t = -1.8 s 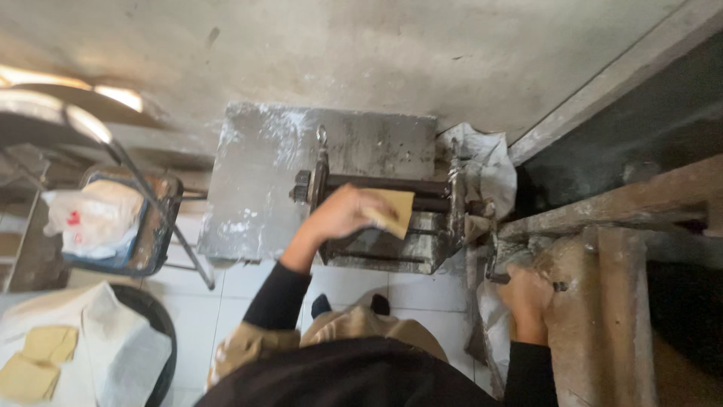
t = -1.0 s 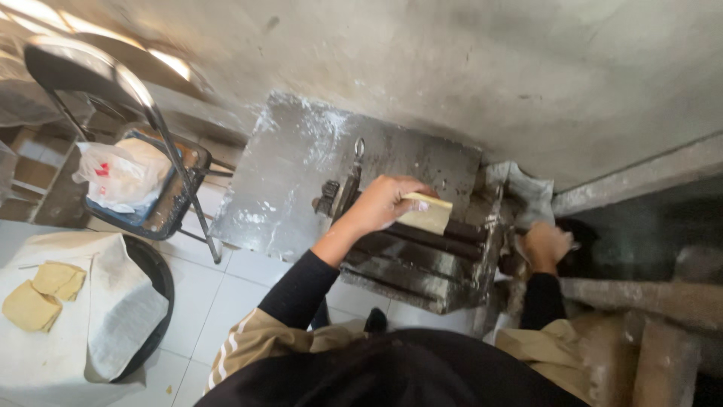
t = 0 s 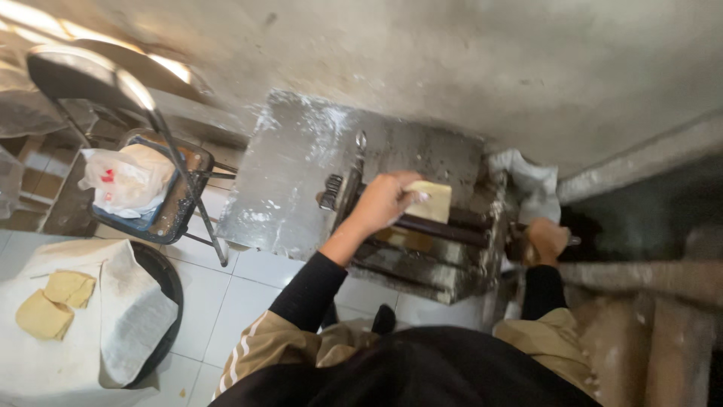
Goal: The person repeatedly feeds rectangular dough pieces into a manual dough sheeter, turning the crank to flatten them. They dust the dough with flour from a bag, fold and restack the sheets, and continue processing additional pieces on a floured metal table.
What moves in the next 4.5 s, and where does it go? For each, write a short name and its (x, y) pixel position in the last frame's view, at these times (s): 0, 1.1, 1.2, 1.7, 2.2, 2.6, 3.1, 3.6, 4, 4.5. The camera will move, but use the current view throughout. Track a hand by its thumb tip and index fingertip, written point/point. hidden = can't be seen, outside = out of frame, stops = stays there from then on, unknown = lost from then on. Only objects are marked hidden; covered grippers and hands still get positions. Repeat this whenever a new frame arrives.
long yellow dough sheet: (427, 205) (419, 203) (419, 203) (416, 205) (418, 228) (409, 252) (410, 268) (409, 286) (410, 320) (280, 337)
metal sheeter crank handle: (547, 237) (535, 298) (557, 338) (560, 206) (631, 311) (553, 223) (637, 271) (542, 317) (573, 207) (503, 331)
left hand: (424, 196)/(424, 181) (397, 263)/(380, 245) (403, 243)/(393, 228) (406, 232)/(402, 219) (407, 246)/(411, 242) (401, 268)/(403, 264) (403, 289)/(409, 283) (400, 318)/(408, 311) (392, 342)/(401, 334) (242, 348)/(283, 293)
right hand: (531, 233)/(536, 235) (510, 295)/(525, 292) (525, 327)/(541, 321) (539, 207)/(549, 206) (606, 299)/(615, 291) (524, 227)/(532, 227) (606, 269)/(618, 271) (518, 319)/(525, 328) (558, 209)/(574, 200) (502, 294)/(510, 282)

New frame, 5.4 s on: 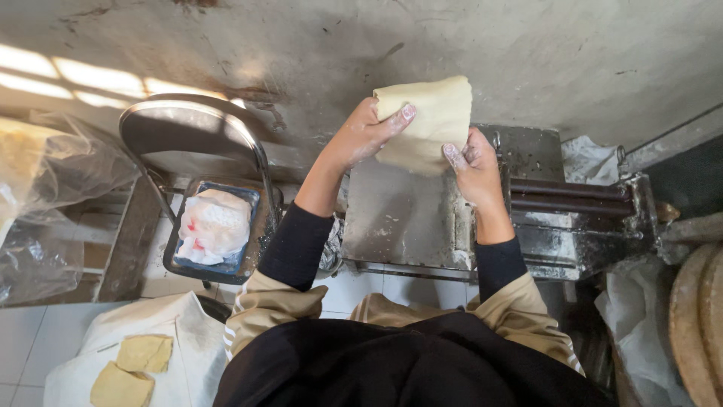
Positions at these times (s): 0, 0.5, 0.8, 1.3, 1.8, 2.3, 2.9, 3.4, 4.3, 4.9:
long yellow dough sheet: (425, 122) (396, 209) (404, 195) (403, 192) (401, 200) (402, 202) (401, 203) (399, 205) (402, 195) (403, 208)
left hand: (411, 113)/(421, 113) (393, 235)/(393, 229) (406, 194)/(405, 178) (398, 201)/(385, 193) (383, 228)/(376, 218) (380, 269)/(391, 241) (386, 275)/(392, 248) (386, 273)/(383, 243) (403, 186)/(404, 164) (414, 164)/(408, 168)
right hand: (445, 149)/(447, 137) (407, 252)/(403, 244) (415, 206)/(411, 203) (415, 201)/(420, 189) (409, 224)/(419, 222) (383, 270)/(396, 240) (405, 272)/(403, 252) (397, 258)/(395, 242) (403, 181)/(414, 164) (414, 165)/(419, 151)

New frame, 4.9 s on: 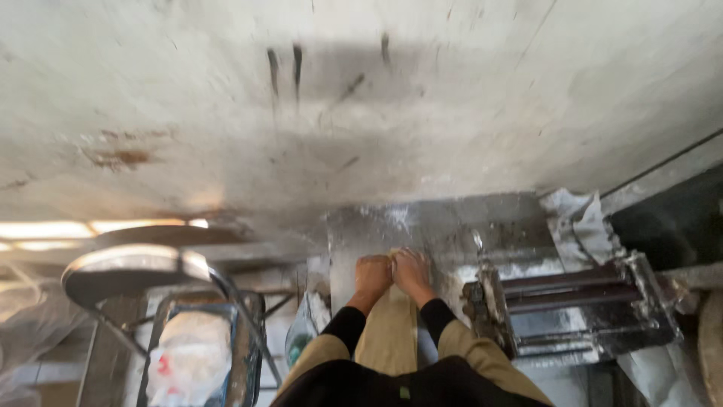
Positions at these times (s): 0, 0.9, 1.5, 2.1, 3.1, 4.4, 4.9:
long yellow dough sheet: (390, 313) (407, 354) outside (710, 289) (695, 286) (640, 275) (642, 273)
metal sheeter crank handle: hidden hidden (701, 309) (679, 297) outside (647, 241) outside
left hand: (392, 265)/(387, 266) (412, 334)/(433, 333) outside (701, 266)/outside (663, 274)/(699, 264) (623, 252)/(649, 239) (631, 253)/(646, 245)
right hand: (393, 261)/(395, 244) (465, 354)/(465, 331) (681, 307)/(687, 275) (661, 291)/(664, 277) outside (629, 250)/(638, 244) outside

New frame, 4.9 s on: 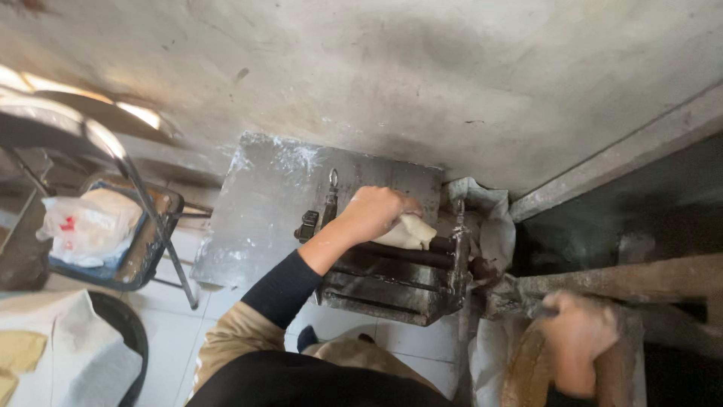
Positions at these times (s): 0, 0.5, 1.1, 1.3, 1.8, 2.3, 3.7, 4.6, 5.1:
long yellow dough sheet: (404, 232) (401, 216) (385, 234) (384, 244) (383, 266) (380, 278) (357, 365) (146, 388) (174, 302)
metal sheeter crank handle: (574, 313) (498, 273) (565, 235) (518, 229) (560, 328) (496, 290) (506, 222) hidden hidden
left hand: (401, 212)/(418, 209) (394, 211)/(392, 193) (379, 258)/(364, 244) (375, 263)/(370, 245) (374, 290)/(376, 287) (368, 316)/(372, 308) (342, 388)/(356, 362) outside/(160, 388) (184, 377)/(198, 340)
right hand: (549, 307)/(552, 304) (474, 278)/(478, 274) (548, 220)/(548, 224) (501, 231)/(509, 228) (532, 320)/(544, 312) (480, 289)/(483, 288) (484, 222)/(490, 213) (193, 330)/(141, 344) (170, 267)/(125, 269)

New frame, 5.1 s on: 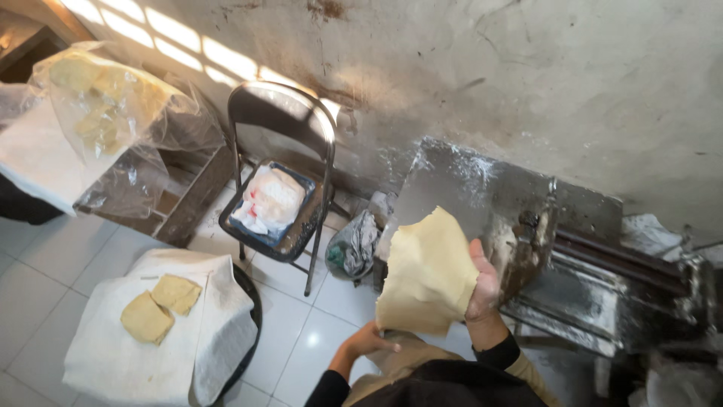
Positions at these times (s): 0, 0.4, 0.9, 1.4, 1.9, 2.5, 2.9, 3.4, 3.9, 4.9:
long yellow dough sheet: (427, 275) (451, 189) (440, 205) stops
left hand: (399, 347)/(403, 318) (419, 262)/(422, 270) (419, 259)/(424, 262) (289, 209)/(293, 203) (284, 204)/(285, 205) (314, 191)/(313, 186) (416, 246)/(423, 234) (389, 216)/(392, 193) (447, 194)/(449, 175) (431, 206)/(427, 185)
right hand: (477, 241)/(436, 234) (489, 143)/(472, 139) (468, 164)/(470, 155) (318, 197)/(314, 192) (275, 190)/(274, 189) (323, 193)/(324, 190) (427, 249)/(432, 240) (442, 171)/(453, 154) (429, 234)/(447, 217) (446, 155)/(460, 144)

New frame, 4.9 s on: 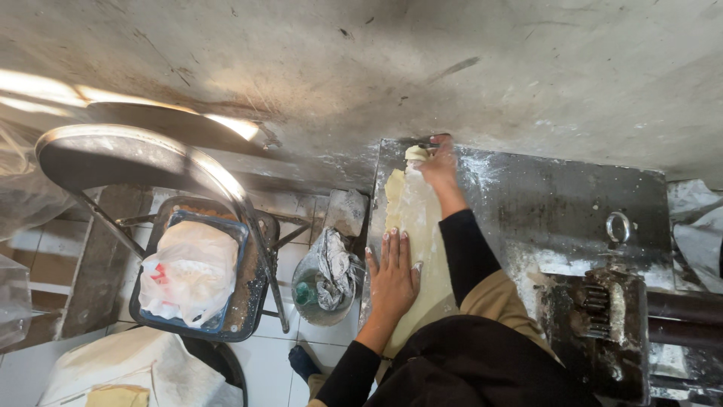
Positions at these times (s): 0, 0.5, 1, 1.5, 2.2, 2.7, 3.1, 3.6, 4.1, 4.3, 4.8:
small yellow dough piece: (119, 397) (119, 397) (119, 397) (119, 397) (116, 396) outside outside outside outside outside outside
left hand: (416, 264)/(401, 234) (427, 201)/(422, 169) (369, 323)/(353, 294) outside outside outside outside outside outside outside outside
right hand: (414, 162)/(429, 141) (434, 162)/(444, 136) (418, 309)/(433, 279) outside/(183, 390) outside/(123, 394) outside outside outside outside outside outside

